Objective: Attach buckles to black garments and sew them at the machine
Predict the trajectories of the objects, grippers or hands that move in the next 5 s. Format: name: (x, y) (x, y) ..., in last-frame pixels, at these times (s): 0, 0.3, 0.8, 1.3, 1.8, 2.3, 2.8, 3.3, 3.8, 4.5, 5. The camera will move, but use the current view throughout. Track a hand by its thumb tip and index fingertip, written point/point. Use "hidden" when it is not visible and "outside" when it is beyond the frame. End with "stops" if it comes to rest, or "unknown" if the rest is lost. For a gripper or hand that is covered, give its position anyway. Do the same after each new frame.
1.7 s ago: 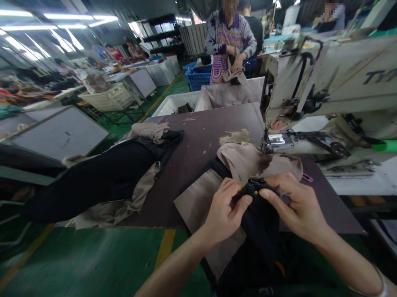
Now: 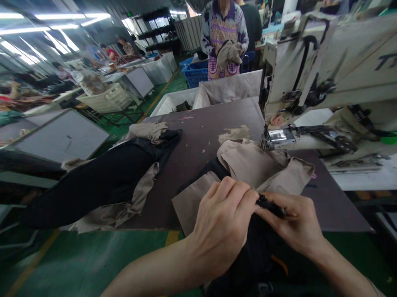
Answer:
black and beige garment with brass snaps and buckle: (251, 214) (252, 214) (250, 213) (248, 212) (247, 211) (247, 212) (251, 213) (251, 205) (254, 204) stops
left hand: (255, 206)/(257, 201) (257, 207)/(257, 206) (256, 200)/(255, 196) (254, 199)/(252, 198) (252, 198)/(248, 200) (257, 199)/(248, 198) (255, 204)/(260, 203) (263, 223)/(268, 211) (268, 223)/(274, 214) (273, 237)/(278, 227) (265, 226)/(278, 216)
right hand: (256, 210)/(256, 204) (256, 209)/(255, 204) (254, 207)/(254, 203) (256, 212)/(263, 219) (253, 206)/(254, 206) (252, 208)/(252, 206) (260, 212)/(258, 204) (264, 218)/(262, 205) (269, 215)/(271, 220) (274, 222)/(268, 219) (273, 221)/(269, 220)

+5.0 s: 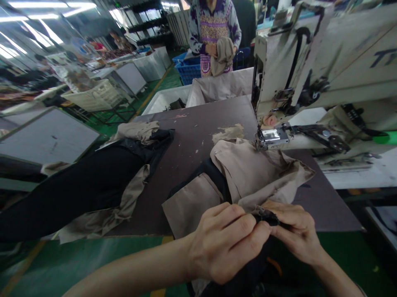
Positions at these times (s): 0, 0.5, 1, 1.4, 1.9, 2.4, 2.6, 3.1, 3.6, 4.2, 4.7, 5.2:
black and beige garment with brass snaps and buckle: (247, 210) (245, 213) (245, 214) (246, 213) (246, 214) (246, 214) (246, 215) (246, 216) (247, 216) (245, 219) (233, 219) (116, 196)
left hand: (255, 237)/(269, 226) (257, 234)/(255, 226) (247, 230)/(250, 223) (246, 229)/(251, 222) (248, 232)/(256, 228) (252, 232)/(256, 219) (259, 238)/(257, 218) (255, 234)/(255, 230) (259, 231)/(262, 220) (259, 229)/(265, 226) (237, 208)/(243, 204) unknown
right hand: (265, 229)/(261, 229) (267, 233)/(260, 224) (265, 234)/(256, 228) (266, 233)/(256, 229) (266, 233)/(257, 227) (267, 231)/(259, 227) (270, 234)/(259, 224) (273, 232)/(267, 225) (276, 231)/(271, 226) (267, 238)/(266, 225) (242, 205)/(243, 205) (151, 111)/(159, 118)

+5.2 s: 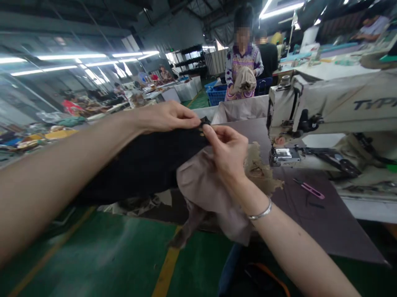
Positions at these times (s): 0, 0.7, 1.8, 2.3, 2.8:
black and beige garment with brass snaps and buckle: (183, 169) (217, 178) (230, 173) (233, 170) (232, 170)
right hand: (208, 129)/(208, 132) (264, 170)/(264, 170) (271, 153)/(271, 156) stops

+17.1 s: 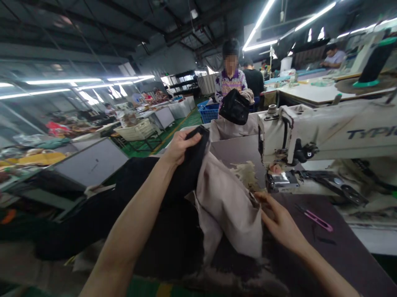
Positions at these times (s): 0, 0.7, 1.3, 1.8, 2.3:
black and beige garment with brass snaps and buckle: (208, 186) (184, 249) (185, 275) outside outside
left hand: (201, 137)/(203, 139) (124, 183)/(141, 173) (130, 208)/(130, 200) outside outside
right hand: (259, 209)/(256, 197) outside (279, 291)/(271, 280) outside unknown

